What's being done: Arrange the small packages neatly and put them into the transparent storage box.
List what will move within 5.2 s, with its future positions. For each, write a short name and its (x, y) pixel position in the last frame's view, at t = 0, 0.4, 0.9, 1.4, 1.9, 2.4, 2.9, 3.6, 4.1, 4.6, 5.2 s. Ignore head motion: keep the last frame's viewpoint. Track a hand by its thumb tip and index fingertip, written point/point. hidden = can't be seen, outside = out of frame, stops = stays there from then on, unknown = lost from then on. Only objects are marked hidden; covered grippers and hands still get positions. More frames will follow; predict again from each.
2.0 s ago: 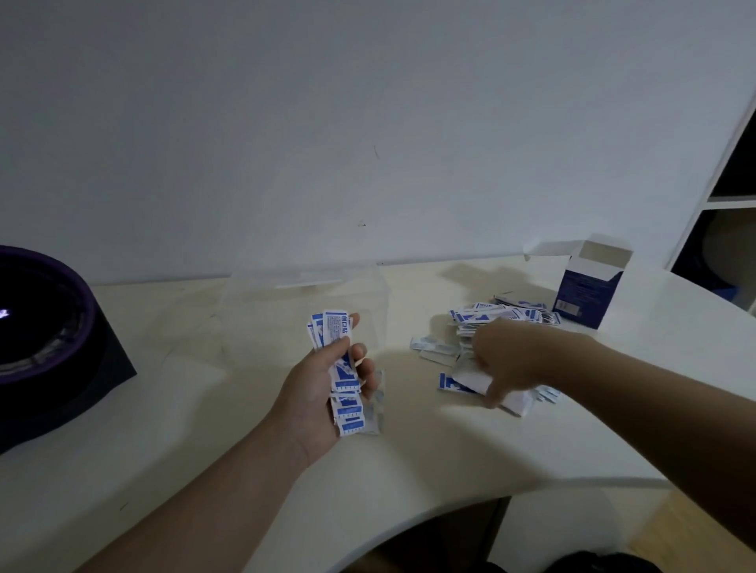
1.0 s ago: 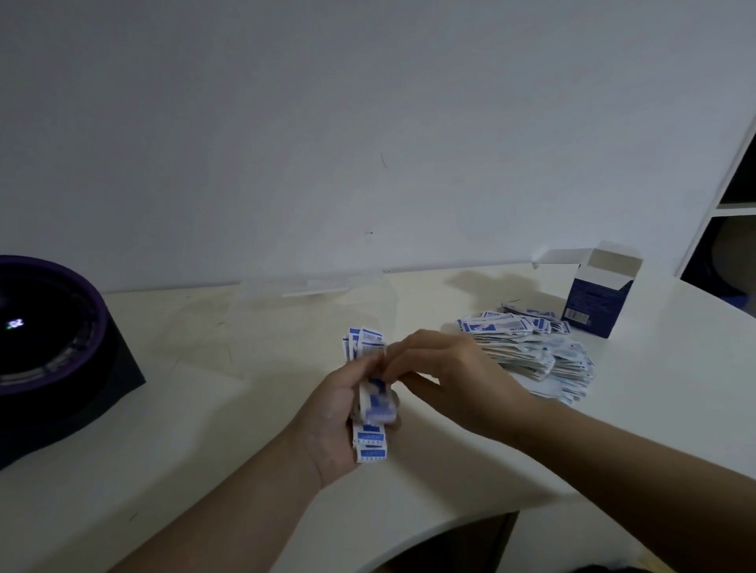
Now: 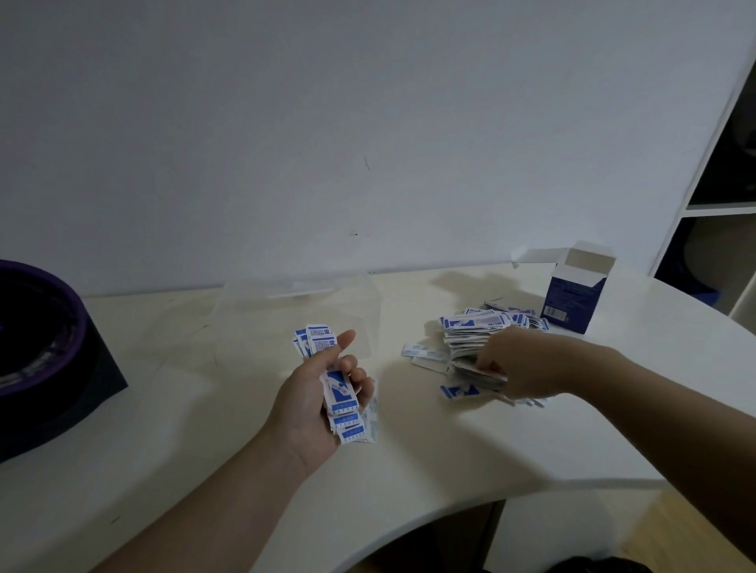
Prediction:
stack of blue-and-white bandage packets: (333, 382) (333, 383) (342, 375) (332, 374) (308, 358) (338, 371) (348, 366) (345, 363) (350, 376) (345, 384) (336, 371)
small bunch of blue-and-white bandage packets: (477, 373) (454, 325) (395, 357) (406, 355) (411, 365) (394, 350) (394, 352) (411, 330) hidden hidden hidden
left hand: (343, 344)/(358, 330) (347, 346)/(360, 333) (373, 360)/(372, 365) (368, 370)/(360, 375) (340, 363)/(325, 358) (367, 350)/(369, 350) (375, 344)/(377, 353) (364, 352)/(370, 350) (357, 341)/(385, 340) (371, 340)/(395, 339) (356, 348)/(367, 336)
right hand: (485, 376)/(484, 376) (465, 331)/(470, 341) (386, 359)/(361, 354) (389, 364)/(380, 359) (397, 376)/(392, 372) (384, 358)/(366, 355) (385, 358)/(364, 358) (396, 333)/(381, 332) (353, 345)/(348, 360) (332, 468)/(313, 307) (415, 364)/(414, 333)

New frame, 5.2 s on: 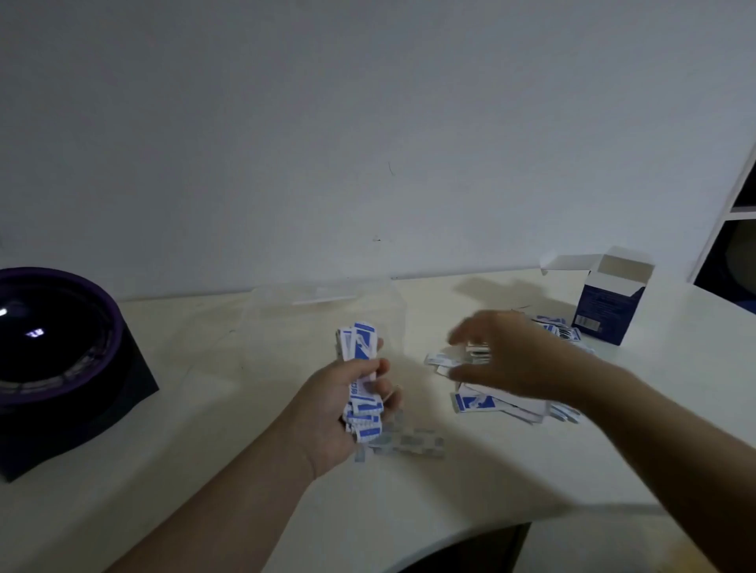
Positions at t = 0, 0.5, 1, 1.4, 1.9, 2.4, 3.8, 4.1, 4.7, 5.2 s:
stack of blue-and-white bandage packets: (361, 382) (340, 369) (322, 358) (366, 385) (381, 379) (379, 363) (333, 328) (311, 276) (269, 248) (317, 314)
left hand: (383, 359)/(393, 347) (357, 337)/(363, 333) (332, 324)/(340, 318) (391, 343)/(407, 332) (403, 372)/(424, 364) (406, 378)/(426, 359) (367, 343)/(379, 333) (347, 314)/(352, 299) (322, 280)/(325, 259) (251, 309)/(265, 289)
right hand: (443, 376)/(441, 344) (503, 366)/(505, 373) (399, 427)/(377, 430) (360, 471)/(327, 299) (359, 456)/(333, 352) (363, 427)/(341, 344) (345, 323)/(317, 332) (314, 269)/(305, 284) (277, 257)/(266, 264) (332, 309)/(337, 308)

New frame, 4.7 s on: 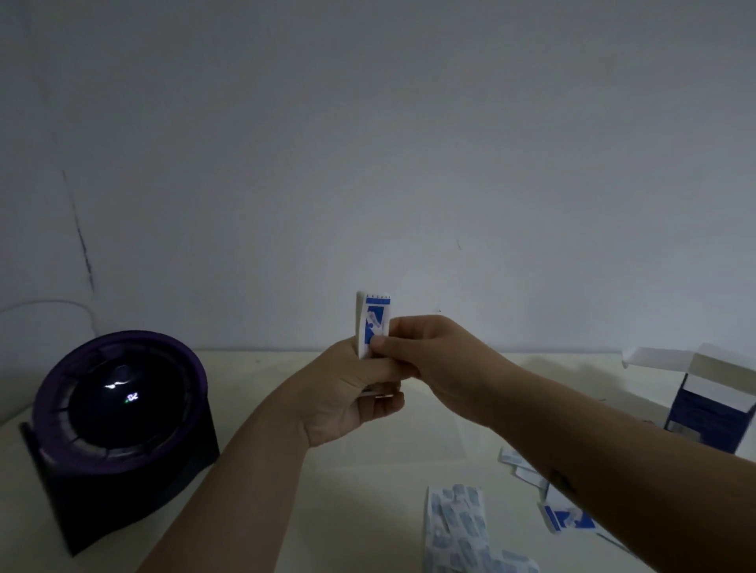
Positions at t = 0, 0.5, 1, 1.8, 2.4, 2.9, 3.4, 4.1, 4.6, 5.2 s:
stack of blue-and-white bandage packets: (373, 337) (392, 396) (342, 431) (336, 433) stops
stack of pale patterned bandage packets: (461, 534) (461, 534) (461, 534) (461, 534) (461, 534) (461, 534) (435, 525) (447, 498) (457, 499) (446, 481)
left hand: (418, 371)/(423, 349) (323, 381)/(335, 359) (325, 383)/(333, 356) (326, 384)/(334, 356) (327, 384)/(334, 358) (360, 342)/(356, 322) (437, 553)/(432, 475) (453, 531)/(433, 451) (475, 522)/(480, 494) (471, 509)/(472, 471)
right hand: (372, 341)/(357, 345) (402, 387)/(411, 390) (344, 412)/(347, 415) (346, 420)/(351, 416) (348, 375)/(347, 371) (481, 551)/(517, 517) (450, 572)/(457, 521) (450, 528)/(454, 502) (455, 537)/(452, 474) (453, 523)/(446, 453)

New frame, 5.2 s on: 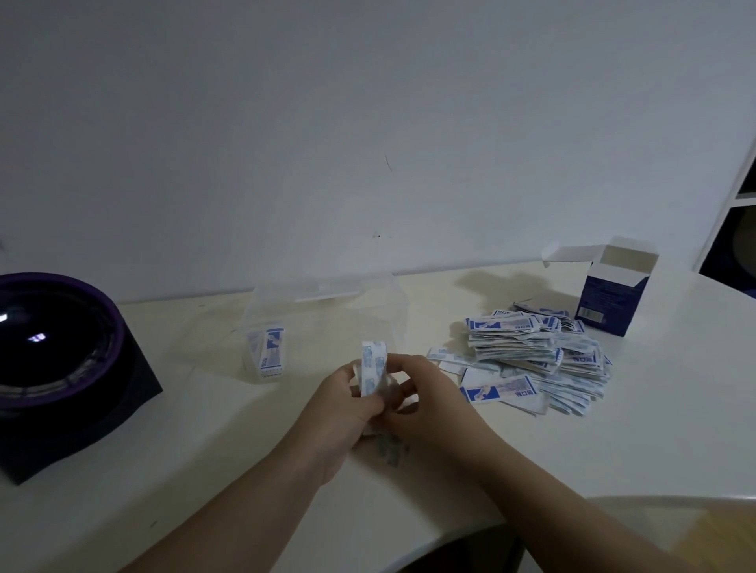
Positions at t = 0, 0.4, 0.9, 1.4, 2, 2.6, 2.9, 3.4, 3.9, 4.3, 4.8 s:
stack of pale patterned bandage packets: (374, 380) (354, 376) (340, 380) (349, 384) (351, 385) (350, 385) (359, 387) (355, 378) (353, 359) (364, 365) (356, 367)
small bunch of pale bandage packets: hidden hidden hidden hidden hidden (528, 348) (478, 312) (383, 398) (372, 357) hidden hidden
left hand: (391, 396)/(394, 368) (369, 361)/(373, 346) (354, 350)/(375, 350) (364, 357)/(385, 355) (368, 362)/(388, 358) (366, 361)/(386, 357) (377, 360)/(395, 357) (375, 363)/(388, 366) (378, 353)/(372, 347) (379, 365)/(385, 347) (373, 373)/(382, 355)
right hand: (371, 409)/(366, 353) (397, 427)/(409, 379) (399, 371)/(399, 381) (463, 332)/(459, 334) (513, 386)/(510, 367) (540, 352)/(541, 354) (473, 326)/(455, 320) (370, 377)/(367, 334) (373, 359)/(361, 362) (372, 378)/(350, 357) (438, 346)/(420, 328)

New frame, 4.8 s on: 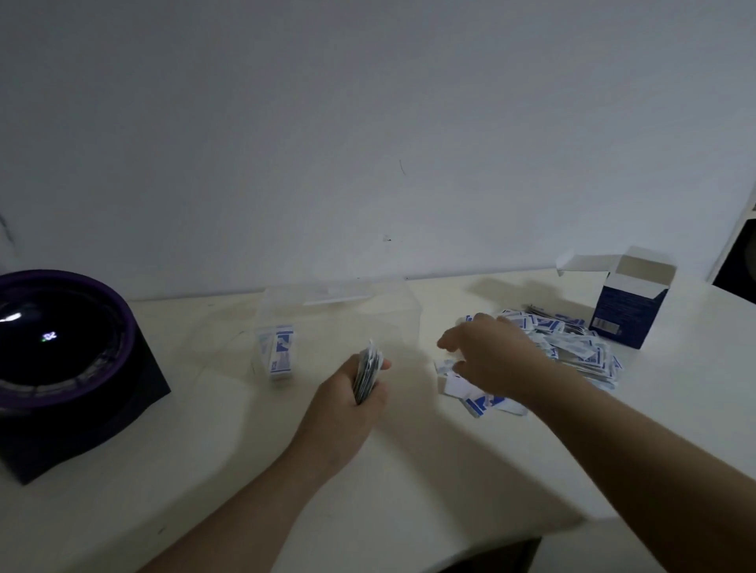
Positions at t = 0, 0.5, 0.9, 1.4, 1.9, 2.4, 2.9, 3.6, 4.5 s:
stack of pale patterned bandage packets: (367, 373) (365, 372) (364, 370) (356, 366) (348, 372) (332, 379) (340, 371) (356, 369) (389, 378)
pale patterned bandage strip: (446, 369) (451, 369) (454, 369) (450, 340) (424, 318) (361, 375) (374, 376) (416, 354) hidden
left hand: (386, 380)/(395, 363) (381, 378)/(390, 371) (380, 375)/(389, 369) (375, 366)/(385, 363) (375, 353)/(381, 358) (367, 353)/(377, 346) (361, 348)/(381, 350) (388, 370)/(393, 354) (403, 410)/(361, 319)
right hand: (451, 354)/(432, 335) (463, 381)/(452, 364) (460, 378)/(452, 359) (446, 330)/(447, 327) (438, 299)/(438, 299) (387, 395)/(379, 395) (384, 350)/(380, 354) (423, 338)/(415, 321) (355, 393)/(348, 345)

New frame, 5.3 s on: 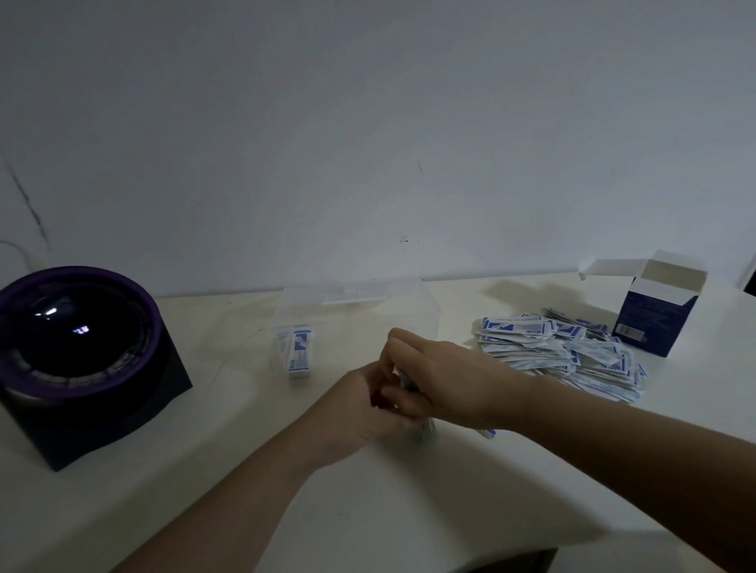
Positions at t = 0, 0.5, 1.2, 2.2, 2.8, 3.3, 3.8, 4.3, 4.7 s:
stack of pale patterned bandage packets: (415, 396) (417, 389) (434, 388) (350, 320) (332, 278) (303, 244) (362, 325) (349, 348) (343, 356)
left hand: (420, 418)/(415, 396) (438, 427)/(432, 415) (447, 432)/(444, 416) (364, 348)/(381, 326) (360, 289)/(353, 259) (326, 266)/(314, 222) (267, 315)/(289, 311) (268, 315)/(287, 306) (269, 316)/(287, 304)
right hand: (381, 386)/(385, 369) (384, 411)/(387, 358) (404, 384)/(403, 353) (349, 308)/(336, 318) (331, 267)/(336, 290) (305, 249)/(304, 266) (360, 321)/(372, 323) (346, 344)/(352, 344) (331, 341)/(340, 340)

